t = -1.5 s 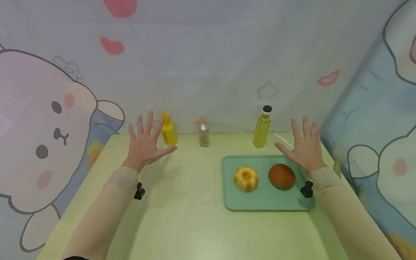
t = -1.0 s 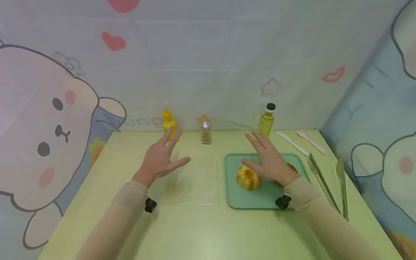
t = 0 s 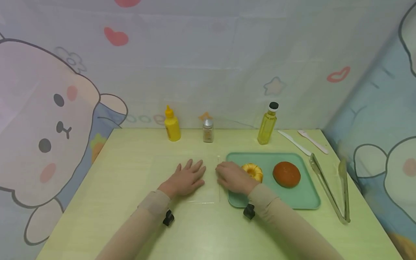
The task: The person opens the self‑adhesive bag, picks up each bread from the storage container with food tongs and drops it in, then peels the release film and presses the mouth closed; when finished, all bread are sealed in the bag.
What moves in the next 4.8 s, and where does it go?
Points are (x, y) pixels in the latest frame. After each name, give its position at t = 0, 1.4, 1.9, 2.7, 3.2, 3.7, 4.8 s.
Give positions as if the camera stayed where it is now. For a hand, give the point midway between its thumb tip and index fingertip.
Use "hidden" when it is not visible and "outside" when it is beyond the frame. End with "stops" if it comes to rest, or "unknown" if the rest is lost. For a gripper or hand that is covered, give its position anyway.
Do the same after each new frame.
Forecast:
metal food tongs: (335, 188) (335, 188) (335, 188) (335, 188) (335, 188) (335, 188) (336, 178)
left hand: (204, 171) (198, 170) (196, 173) (195, 163) stops
right hand: (215, 174) (207, 175) (206, 174) (210, 177) (228, 165) (280, 159) (334, 178)

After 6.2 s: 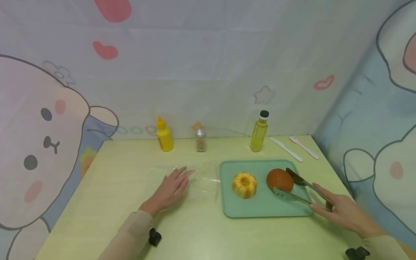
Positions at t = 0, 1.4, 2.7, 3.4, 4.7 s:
metal food tongs: (303, 191) (258, 173) (223, 175) (213, 176) (204, 179)
round brown bun: (280, 181) (237, 166) (204, 176) (195, 178) (183, 181)
right hand: (303, 190) (261, 173) (226, 173) (216, 174) (204, 177)

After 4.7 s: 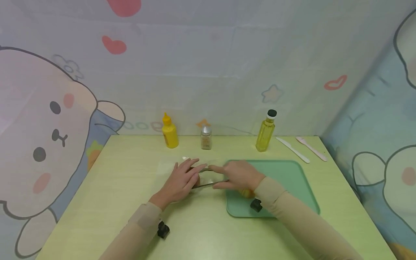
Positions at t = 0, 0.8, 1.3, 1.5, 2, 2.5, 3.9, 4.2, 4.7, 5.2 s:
metal food tongs: (209, 178) (203, 180) (211, 177) (219, 175) (245, 173) (265, 176) (272, 184) (268, 179) (257, 175) (243, 176)
round brown bun: (188, 178) (179, 180) hidden hidden hidden hidden hidden hidden hidden hidden
yellow fluted ring bread: (248, 186) (248, 186) (248, 186) (248, 186) (248, 186) (248, 186) (250, 180) (247, 174) (235, 170) (220, 175)
right hand: (209, 176) (202, 178) (214, 174) (223, 172) (247, 171) (266, 176) (274, 184) (271, 180) (261, 175) (246, 175)

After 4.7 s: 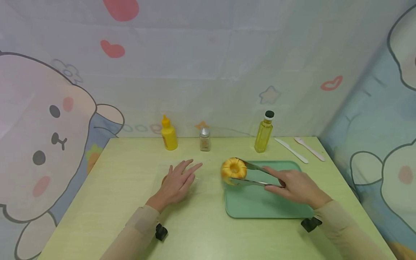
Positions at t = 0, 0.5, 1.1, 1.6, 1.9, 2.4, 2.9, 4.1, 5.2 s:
metal food tongs: (256, 176) (241, 177) (227, 178) (223, 181) (225, 181) (240, 181) (255, 179) (316, 171) (328, 186)
yellow fluted ring bread: (233, 171) (219, 176) (208, 178) (205, 181) stops
right hand: (259, 176) (244, 176) (230, 176) (225, 178) (227, 178) (240, 178) (254, 176) (314, 174) (322, 183)

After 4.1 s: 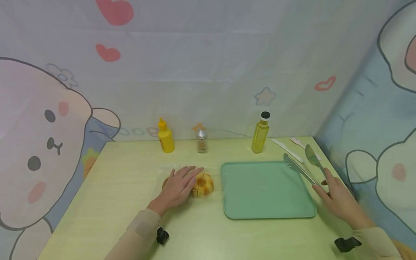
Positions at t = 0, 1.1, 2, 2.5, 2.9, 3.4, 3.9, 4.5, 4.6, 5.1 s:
clear plastic self-adhesive bag: hidden (189, 185) (189, 185) (189, 185) (189, 186) (189, 186) (188, 185) (189, 186) (189, 185) (198, 181)
metal food tongs: (312, 170) (324, 185) (328, 191) stops
round brown bun: (174, 185) (174, 185) (174, 185) (174, 185) (174, 185) (174, 185) (174, 185) (174, 185) (177, 187) (188, 190)
yellow fluted ring bread: (202, 185) (202, 185) (202, 185) (202, 185) (202, 185) (202, 185) (202, 185) (202, 185) (203, 184) (207, 174)
right hand: (310, 174) (319, 182) (296, 172) (257, 178) (235, 184) (221, 189) (213, 192) (211, 191) (212, 189) (216, 176)

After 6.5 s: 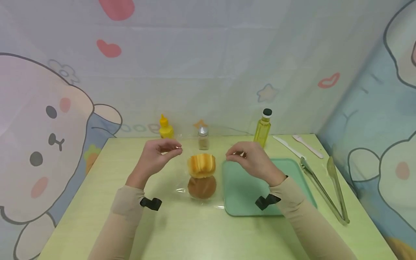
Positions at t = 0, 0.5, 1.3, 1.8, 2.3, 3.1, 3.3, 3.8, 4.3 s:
yellow fluted ring bread: (202, 165) (197, 166) (192, 170) (193, 173) (193, 174) (202, 169) (203, 170) (204, 172) (204, 173)
left hand: (182, 149) (180, 145) (174, 147) (174, 150) (172, 148) (196, 145) (210, 149) (217, 145) (213, 145)
right hand: (224, 157) (222, 151) (224, 150) (221, 145) (220, 147) (217, 147) (215, 147) (213, 147) (212, 149)

